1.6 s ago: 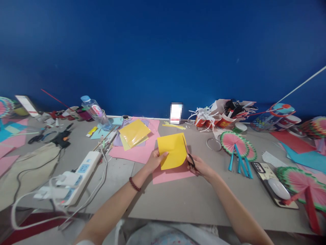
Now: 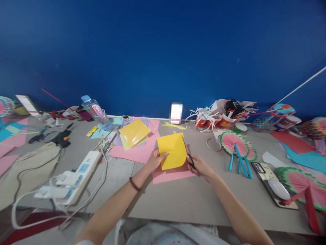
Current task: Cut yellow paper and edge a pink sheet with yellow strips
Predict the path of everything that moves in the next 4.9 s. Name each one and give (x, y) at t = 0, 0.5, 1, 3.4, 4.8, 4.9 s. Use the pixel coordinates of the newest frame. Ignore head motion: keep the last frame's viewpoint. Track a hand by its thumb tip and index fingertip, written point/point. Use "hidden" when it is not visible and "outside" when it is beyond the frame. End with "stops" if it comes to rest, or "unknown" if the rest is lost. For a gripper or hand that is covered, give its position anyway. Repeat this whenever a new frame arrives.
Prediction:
yellow paper sheet: (172, 150) (173, 152) (173, 152) (168, 180) (176, 187) (176, 182)
black-handled scissors: (190, 159) (191, 159) (191, 159) (183, 168) (187, 166) (190, 164)
right hand: (186, 155)/(187, 162) (187, 155)/(188, 163) (187, 155)/(188, 163) (180, 177)/(176, 177) (186, 179)/(185, 178) (188, 176)/(187, 175)

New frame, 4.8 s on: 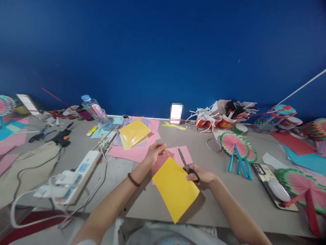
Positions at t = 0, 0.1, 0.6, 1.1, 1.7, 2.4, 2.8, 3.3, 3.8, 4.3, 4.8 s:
yellow paper sheet: (175, 188) (175, 183) (179, 191) (180, 189) (179, 191) (176, 157) (175, 156) (164, 145) (160, 140) (161, 141) (162, 141)
black-handled scissors: (186, 167) (189, 165) (190, 169) (190, 169) (190, 170) (190, 154) (190, 156) (189, 154) (186, 161) stops
thin yellow paper strip: (165, 150) (165, 148) (176, 130) (176, 126) (176, 126) (176, 126) (176, 126) (176, 126) hidden hidden hidden
left hand: (167, 146)/(165, 147) (165, 141)/(163, 143) (171, 124)/(169, 125) (167, 122)/(165, 123) (166, 120)/(164, 122) (161, 145)/(166, 149) (169, 153)/(169, 151) (158, 144)/(157, 143) (152, 141)/(152, 139) (154, 142)/(154, 140) (155, 143)/(155, 141)
right hand: (185, 180)/(185, 178) (188, 177)/(187, 176) (191, 184)/(192, 181) (192, 183)/(192, 180) (191, 183)/(191, 181) (184, 161)/(184, 160) (184, 159)/(188, 160) (184, 158)/(188, 162) (180, 165)/(186, 167) stops

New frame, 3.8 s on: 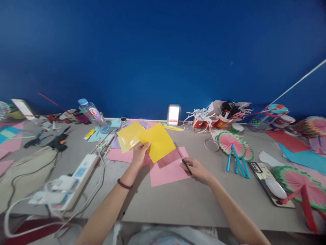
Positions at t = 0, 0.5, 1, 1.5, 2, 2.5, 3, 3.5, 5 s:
yellow paper sheet: (158, 142) (159, 142) (160, 143) (160, 143) (160, 143) (160, 143) (160, 143) (160, 143) (162, 146)
left hand: (150, 143)/(150, 141) (152, 144)/(152, 142) (153, 145)/(153, 143) (153, 145)/(153, 143) (153, 145)/(153, 143) (153, 145)/(153, 144) (153, 145)/(153, 143) (153, 145)/(153, 144) (156, 147)/(156, 146)

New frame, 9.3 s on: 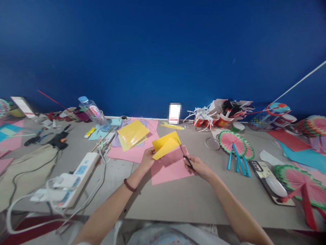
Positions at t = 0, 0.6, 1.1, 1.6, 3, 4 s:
yellow paper sheet: (166, 145) (166, 145) (166, 147) (166, 147) (171, 153) (165, 146)

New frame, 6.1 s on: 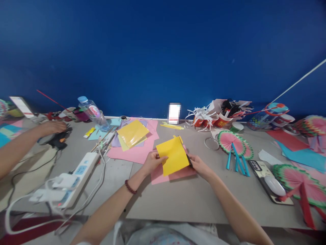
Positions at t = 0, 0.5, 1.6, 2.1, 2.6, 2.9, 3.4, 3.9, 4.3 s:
yellow paper sheet: (173, 155) (168, 151) (171, 156) (166, 150) (157, 143) (130, 127) (126, 121) (138, 136) (157, 158)
black-handled scissors: (186, 156) (186, 156) (187, 157) (186, 155) (189, 152) (188, 152) (190, 149) (186, 151) (186, 151)
left hand: (169, 157)/(169, 154) (168, 158)/(168, 156) (168, 157)/(168, 154) (168, 160)/(167, 156) (153, 143)/(151, 141) (135, 133)/(130, 130) (126, 126)/(123, 123) (138, 145)/(136, 135) (154, 159)/(153, 148)

